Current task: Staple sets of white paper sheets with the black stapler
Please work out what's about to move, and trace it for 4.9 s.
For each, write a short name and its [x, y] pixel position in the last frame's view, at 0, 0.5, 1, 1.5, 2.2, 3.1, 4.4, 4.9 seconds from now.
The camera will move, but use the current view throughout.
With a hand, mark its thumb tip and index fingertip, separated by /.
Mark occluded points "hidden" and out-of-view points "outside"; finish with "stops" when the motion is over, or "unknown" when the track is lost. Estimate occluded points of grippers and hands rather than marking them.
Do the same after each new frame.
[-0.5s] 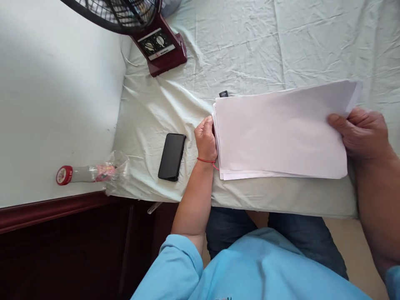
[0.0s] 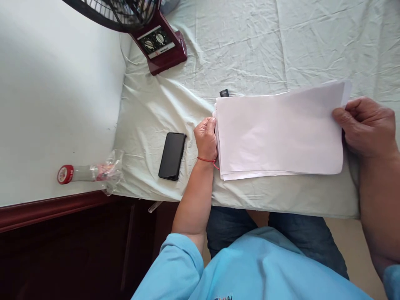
stack of white paper sheets: [281, 134] [286, 139] [288, 148] [287, 143] [291, 136] [270, 137] [307, 156] [287, 115]
left hand: [215, 113]/[216, 128] [216, 113]/[215, 129] [216, 114]/[216, 128] [220, 112]/[221, 124] [213, 112]/[215, 129] [218, 118]/[219, 128] [231, 144]/[226, 148] [221, 121]/[226, 126]
right hand: [327, 112]/[338, 115] [329, 121]/[343, 123] [329, 126]/[339, 125] [329, 119]/[340, 120] [339, 104]/[350, 109] [322, 125]/[337, 90] [345, 136]/[319, 127] [320, 110]/[321, 106]

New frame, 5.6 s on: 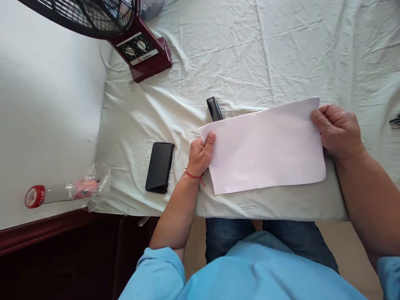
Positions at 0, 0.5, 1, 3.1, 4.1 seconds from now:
stack of white paper sheets: [266, 149] [266, 156] [270, 147] [274, 127] [273, 111]
left hand: [216, 133]/[213, 151] [217, 133]/[215, 153] [216, 129]/[212, 142] [213, 136]/[221, 140] [220, 133]/[212, 145]
right hand: [307, 114]/[310, 120] [302, 124]/[302, 117] [304, 125]/[302, 123] [317, 112]/[315, 107] [313, 112]/[320, 106]

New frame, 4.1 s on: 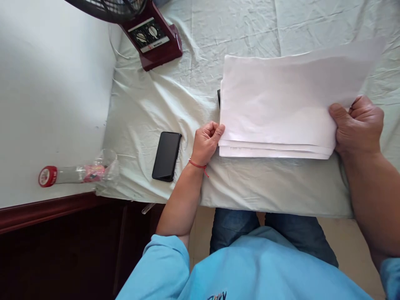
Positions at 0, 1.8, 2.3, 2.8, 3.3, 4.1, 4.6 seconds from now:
stack of white paper sheets: [284, 104] [291, 94] [291, 95] [293, 94] [287, 104] [284, 108] [293, 158]
left hand: [229, 124]/[219, 137] [234, 134]/[224, 143] [233, 134]/[221, 145] [229, 129]/[224, 135] [218, 120]/[218, 133] [222, 140]/[216, 133] unknown
right hand: [325, 107]/[333, 102] [334, 105]/[347, 117] [335, 104]/[343, 110] [339, 104]/[339, 101] [332, 113]/[328, 108] [325, 139]/[334, 124] [341, 128]/[311, 125]

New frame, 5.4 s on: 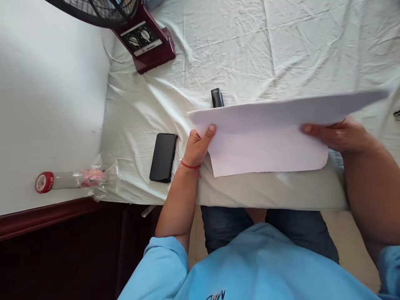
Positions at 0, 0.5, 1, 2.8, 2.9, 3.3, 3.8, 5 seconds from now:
stack of white paper sheets: [272, 135] [275, 139] [285, 143] [281, 142] [283, 141] [282, 146] [280, 142] [278, 142]
left hand: [213, 125]/[218, 127] [222, 126]/[225, 130] [220, 126]/[212, 122] [175, 154]/[152, 142] [174, 153]/[155, 141] [181, 169]/[157, 155] [176, 183]/[168, 177] [191, 168]/[184, 168]
right hand: [298, 129]/[301, 124] [311, 109]/[309, 119] [310, 115]/[312, 119] [305, 116]/[302, 121] [307, 116]/[305, 121] [319, 127]/[329, 137] [321, 127]/[334, 136] [319, 126]/[332, 134]

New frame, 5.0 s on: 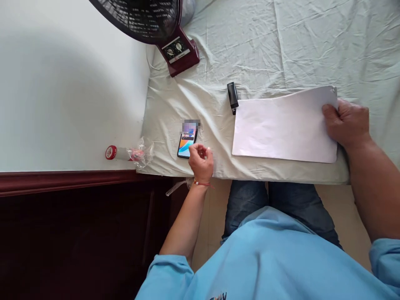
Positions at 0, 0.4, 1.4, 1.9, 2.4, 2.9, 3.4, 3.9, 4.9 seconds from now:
stack of white paper sheets: [286, 127] [290, 139] [271, 146] [272, 140] [273, 138] [275, 134] [275, 133] [275, 133] [282, 138]
black stapler: [233, 97] [231, 94] [233, 118] stops
left hand: [208, 146]/[203, 147] [236, 99]/[228, 97] [225, 156]/[223, 166] [225, 157]/[221, 164] [224, 158]/[220, 166] [222, 156]/[219, 166] [222, 155]/[218, 166] [225, 159]/[217, 153] [229, 155]/[229, 154]
right hand: [325, 109]/[337, 115] [318, 114]/[327, 124] [308, 134]/[315, 142] unknown

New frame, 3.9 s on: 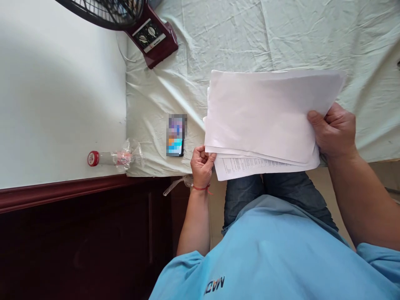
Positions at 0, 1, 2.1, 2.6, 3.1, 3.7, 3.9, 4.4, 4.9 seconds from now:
stack of white paper sheets: [266, 121] [273, 126] [267, 121] [278, 115] [270, 119] [265, 136] [268, 146] [273, 153] [277, 147]
left hand: [216, 153]/[208, 148] [220, 148]/[220, 148] [209, 138]/[212, 133] [225, 142]/[219, 134] [218, 137]/[217, 131] [214, 142]/[218, 152] [221, 144]/[223, 154] [214, 134]/[216, 141] [212, 131]/[209, 119]
right hand: [307, 113]/[306, 107] [314, 120]/[308, 114] [310, 114]/[311, 112] [302, 122]/[309, 104] [292, 122]/[303, 113] [299, 123]/[300, 131] [307, 121]/[315, 131] [302, 123]/[303, 128] [314, 121]/[318, 131]

